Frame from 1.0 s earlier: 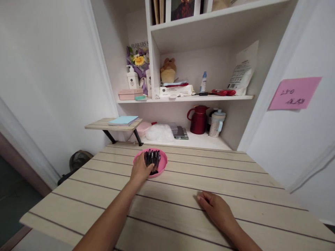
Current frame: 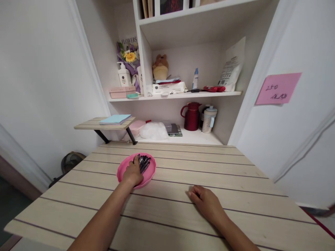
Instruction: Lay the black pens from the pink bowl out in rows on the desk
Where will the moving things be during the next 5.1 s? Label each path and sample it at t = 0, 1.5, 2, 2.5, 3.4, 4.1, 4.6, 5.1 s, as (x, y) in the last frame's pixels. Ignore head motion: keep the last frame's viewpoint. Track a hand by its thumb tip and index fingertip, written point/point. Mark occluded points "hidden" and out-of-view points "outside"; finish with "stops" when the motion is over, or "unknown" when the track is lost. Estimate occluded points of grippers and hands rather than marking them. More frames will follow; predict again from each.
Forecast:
black gel pen: hidden hidden hidden hidden hidden (201, 182) (200, 197) (196, 192)
clear and black pen cap: hidden hidden hidden hidden hidden (202, 177) (219, 173) (207, 172)
left hand: (140, 177)/(136, 156) (159, 143)/(161, 156) (159, 144)/(159, 157) (159, 144)/(157, 156) (137, 166)/(135, 169) (202, 186)/(203, 191) (205, 194)/(208, 190) (198, 185)/(199, 185)
right hand: (190, 192)/(197, 202) (208, 142)/(201, 151) (207, 147)/(203, 159) (208, 146)/(203, 159) (181, 189)/(190, 196) (202, 168)/(200, 176) (224, 162)/(221, 169) (207, 165)/(206, 174)

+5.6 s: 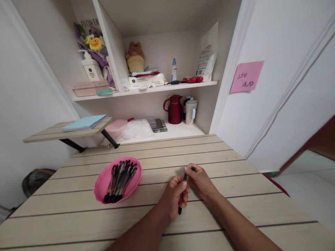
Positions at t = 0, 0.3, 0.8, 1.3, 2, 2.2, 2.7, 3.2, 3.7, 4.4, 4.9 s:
clear and black pen cap: (193, 169) (194, 169) (191, 170) (188, 173) (190, 171) (191, 170) (193, 167) (207, 160) (217, 146) (214, 143) (216, 146)
left hand: (187, 183)/(184, 185) (184, 180)/(188, 184) (182, 178)/(187, 184) (181, 178)/(187, 184) (182, 178)/(187, 185) (181, 178)/(186, 185) (185, 181)/(188, 187) (185, 181)/(190, 188) (184, 179)/(190, 186) stops
right hand: (185, 168)/(189, 174) (185, 169)/(187, 173) (185, 170)/(184, 174) (186, 168)/(183, 173) (184, 171)/(183, 173) (184, 169)/(183, 175) (188, 167)/(185, 168) (199, 158)/(199, 157) (215, 148)/(214, 149) (212, 146)/(213, 146) (219, 150)/(217, 148)

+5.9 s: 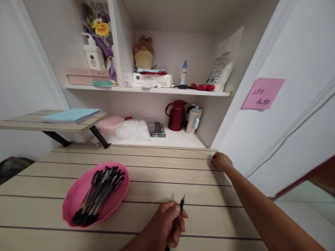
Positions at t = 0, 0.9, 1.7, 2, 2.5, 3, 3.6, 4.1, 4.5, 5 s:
black gel pen: (176, 222) (176, 224) (175, 224) (175, 226) (175, 226) (174, 226) (173, 210) (210, 167) stops
left hand: (177, 204)/(185, 216) (178, 204)/(185, 216) (178, 203)/(186, 216) (178, 205)/(185, 216) (178, 204)/(185, 216) (178, 204)/(185, 215) (169, 195)/(175, 194) (171, 197)/(178, 197) (174, 200)/(179, 198) (174, 201)/(178, 199)
right hand: (214, 161)/(212, 160) (210, 154)/(214, 157) (216, 161)/(220, 167) (216, 168)/(219, 171) (215, 166)/(217, 168) (217, 167)/(219, 169) (173, 226)/(181, 235) (216, 175)/(214, 175) (215, 171)/(215, 171) (214, 175)/(214, 176)

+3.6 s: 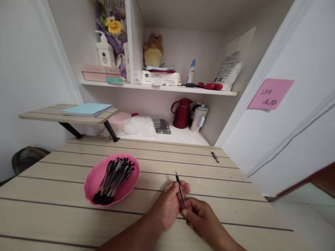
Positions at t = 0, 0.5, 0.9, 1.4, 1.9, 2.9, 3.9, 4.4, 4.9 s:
black gel pen: (182, 195) (213, 162) (214, 161) stops
black gel pen: hidden hidden hidden hidden hidden (108, 165) (159, 206) (158, 217) (158, 219)
clear and black pen cap: hidden hidden hidden hidden hidden (104, 163) (165, 189) (169, 202) (192, 174)
left hand: (176, 183)/(182, 183) (179, 185)/(184, 186) (181, 187)/(185, 187) (182, 189)/(185, 188) (157, 167)/(159, 175) (109, 168)/(109, 162) (163, 197)/(162, 194) (169, 206)/(169, 201) (168, 205)/(171, 208)
right hand: (180, 210)/(187, 218) (219, 170)/(217, 170) (218, 166)/(218, 167) (217, 170)/(217, 171) (174, 203)/(174, 210) (214, 172)/(217, 176) (195, 166)/(194, 172) (172, 183)/(165, 192) (191, 166)/(183, 168)

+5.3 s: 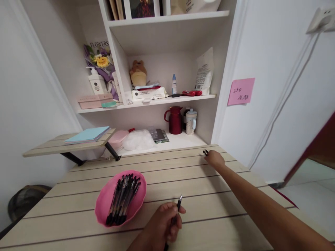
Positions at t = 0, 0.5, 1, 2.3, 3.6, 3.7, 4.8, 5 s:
black gel pen: (174, 221) (176, 211) (174, 211) (172, 219) (172, 223) (172, 222) (173, 219) (172, 215)
left hand: (178, 207)/(183, 211) (178, 206)/(184, 214) (176, 202)/(181, 207) (176, 203)/(179, 209) (177, 205)/(181, 212) (177, 205)/(181, 212) (174, 201)/(179, 207) (171, 197)/(175, 200)
right hand: (206, 157)/(206, 157) (204, 154)/(202, 153) (182, 172)/(180, 184) (179, 191)/(175, 195) unknown

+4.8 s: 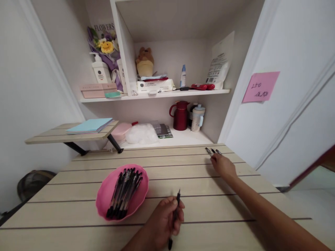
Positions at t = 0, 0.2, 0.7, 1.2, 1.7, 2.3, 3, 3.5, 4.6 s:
black gel pen: (175, 219) (174, 214) (173, 203) (207, 157) (211, 156) stops
left hand: (177, 200)/(182, 207) (174, 196)/(178, 199) (168, 192)/(172, 190) (168, 192)/(177, 190) (170, 195)/(177, 192) (171, 196)/(178, 193) stops
right hand: (212, 161)/(212, 162) (201, 180)/(203, 185) (177, 223)/(181, 226) (213, 164)/(211, 167) (213, 161)/(214, 164) (213, 160)/(214, 162) (218, 160)/(217, 162) (215, 158)/(215, 158) (214, 156)/(215, 158)

